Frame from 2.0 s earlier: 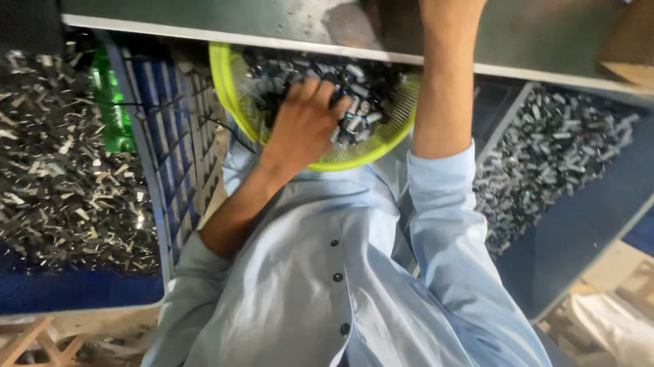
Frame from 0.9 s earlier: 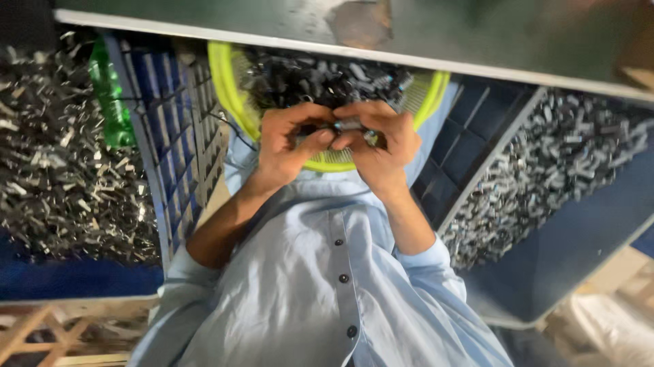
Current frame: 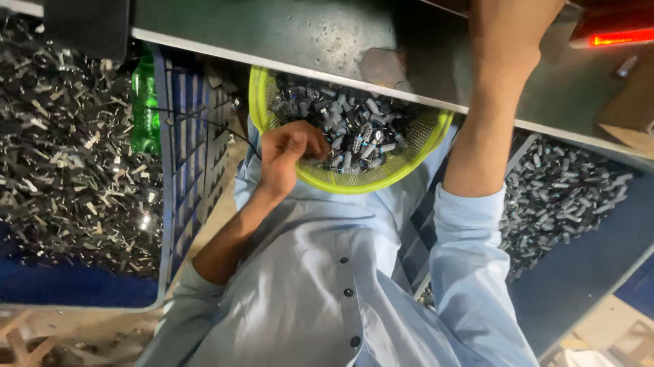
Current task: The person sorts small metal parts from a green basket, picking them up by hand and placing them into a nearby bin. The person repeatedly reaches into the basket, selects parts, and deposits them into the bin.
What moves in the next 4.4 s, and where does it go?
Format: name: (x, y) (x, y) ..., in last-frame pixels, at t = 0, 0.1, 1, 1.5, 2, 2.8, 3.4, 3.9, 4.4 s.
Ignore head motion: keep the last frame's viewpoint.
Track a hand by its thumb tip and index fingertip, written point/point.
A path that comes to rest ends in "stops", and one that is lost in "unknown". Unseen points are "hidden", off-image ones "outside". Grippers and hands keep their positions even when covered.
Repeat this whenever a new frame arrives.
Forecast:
small grey and blue part: hidden hidden hidden hidden hidden hidden (325, 149) (339, 145) (355, 142)
left hand: (299, 136)/(316, 154) (293, 125)/(315, 142) (305, 150)/(303, 144) (334, 148)/(348, 135) (345, 137)/(343, 137) (345, 159)/(360, 150) (316, 146)/(322, 138) (309, 136)/(313, 146) (337, 149)/(339, 138)

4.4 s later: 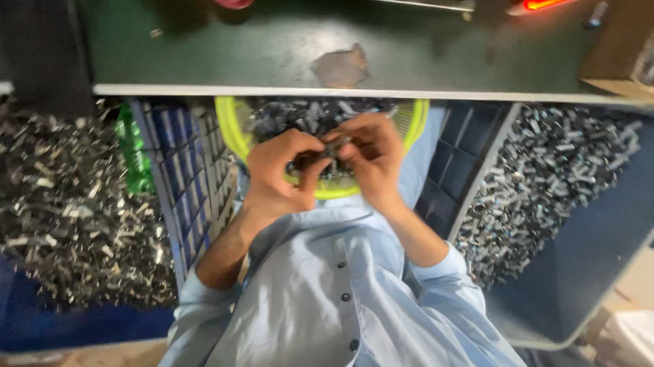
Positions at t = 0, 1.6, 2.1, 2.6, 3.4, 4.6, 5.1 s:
small grey and blue part: hidden hidden hidden (333, 149) (377, 79) hidden hidden
small grey and blue part: hidden hidden hidden hidden hidden (315, 132) (373, 66)
left hand: (318, 158)/(316, 148) (320, 123)/(329, 113) (321, 112)/(322, 109) (323, 146)/(322, 140) (298, 136)/(298, 128) (295, 144)/(294, 134) (211, 184)/(239, 166)
right hand: (337, 150)/(345, 139) (393, 49)/(394, 53) (349, 138)/(355, 121) (338, 156)/(341, 144) (376, 81)/(406, 73) (316, 138)/(324, 121) (371, 63)/(396, 61)

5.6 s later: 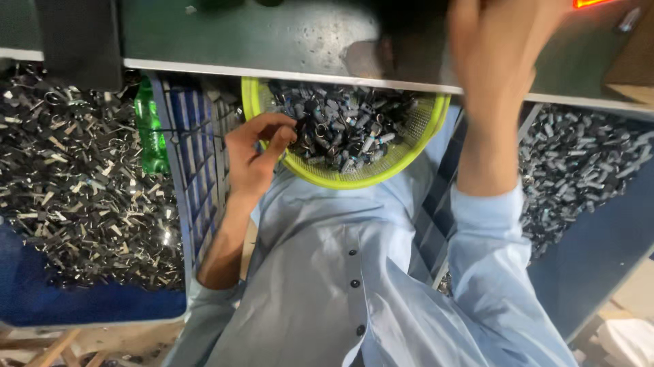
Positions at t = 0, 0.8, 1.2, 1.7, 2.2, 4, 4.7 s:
small grey and blue part: hidden hidden (366, 145) outside hidden hidden hidden
left hand: (288, 133)/(289, 125) (333, 158)/(345, 139) (347, 152)/(348, 143) (299, 120)/(314, 106) (284, 128)/(293, 137) (380, 146)/(372, 131) (340, 135)/(335, 129)
right hand: outside/(476, 4) (361, 155)/(356, 145) (372, 147)/(383, 136) outside (415, 70)/(420, 54) unknown

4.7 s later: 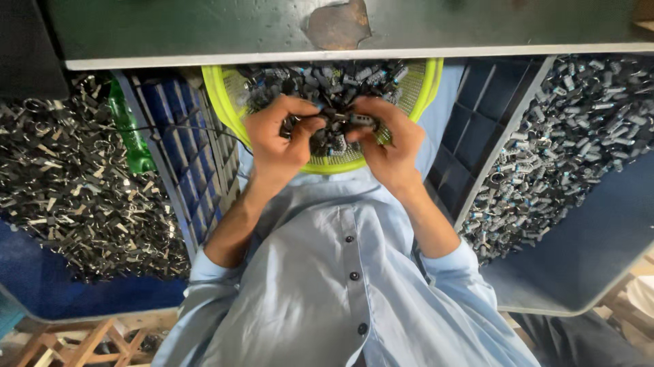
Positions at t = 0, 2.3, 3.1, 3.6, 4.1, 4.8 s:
small grey and blue part: hidden (326, 122) (359, 99) hidden hidden hidden
left hand: (318, 114)/(312, 108) (308, 127)/(300, 114) (256, 171)/(255, 159) (321, 134)/(317, 123) (348, 135)/(359, 126) (330, 140)/(336, 125)
right hand: (361, 124)/(363, 108) (371, 45)/outside (355, 96)/(372, 88) unknown

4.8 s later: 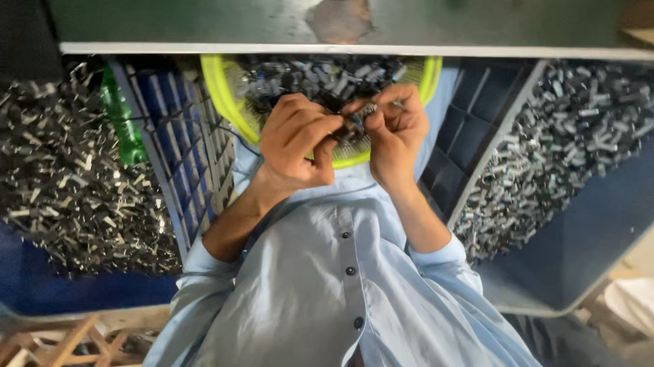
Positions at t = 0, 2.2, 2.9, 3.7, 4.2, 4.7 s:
left hand: (330, 135)/(337, 120) (320, 131)/(314, 140) (328, 131)/(334, 117) (330, 134)/(327, 120) (347, 123)/(341, 123) (317, 115)/(318, 102)
right hand: (373, 115)/(383, 104) (416, 2)/(414, 10) (362, 117)/(379, 101) unknown

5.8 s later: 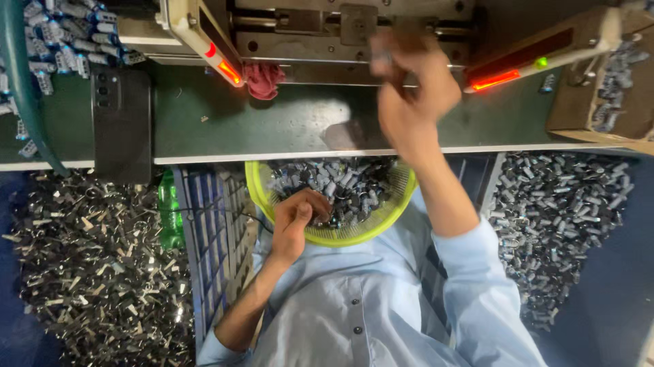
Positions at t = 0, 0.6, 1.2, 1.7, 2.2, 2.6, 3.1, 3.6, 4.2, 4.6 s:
small grey and blue part: (381, 61) (359, 18) hidden hidden hidden hidden hidden hidden hidden hidden
small grey and blue part: hidden hidden hidden (322, 193) (389, 126) (373, 171) (437, 176) (385, 185) (325, 197) (322, 185)
left hand: (308, 205)/(324, 213) (328, 183)/(335, 193) (320, 191)/(321, 187) (300, 220)/(308, 210) (266, 249)/(280, 221) (323, 221)/(318, 212) (313, 217)/(312, 203) (295, 195)/(296, 183) (319, 206)/(312, 188) (310, 191)/(307, 183)
right hand: (388, 72)/(395, 62) (380, 45)/(365, 12) (334, 196)/(332, 191) (319, 195)/(334, 186) (381, 144)/(392, 104) (368, 175)/(385, 163) (439, 188)/(441, 171) (397, 170)/(392, 167) (330, 197)/(330, 191) (329, 185)/(337, 178)

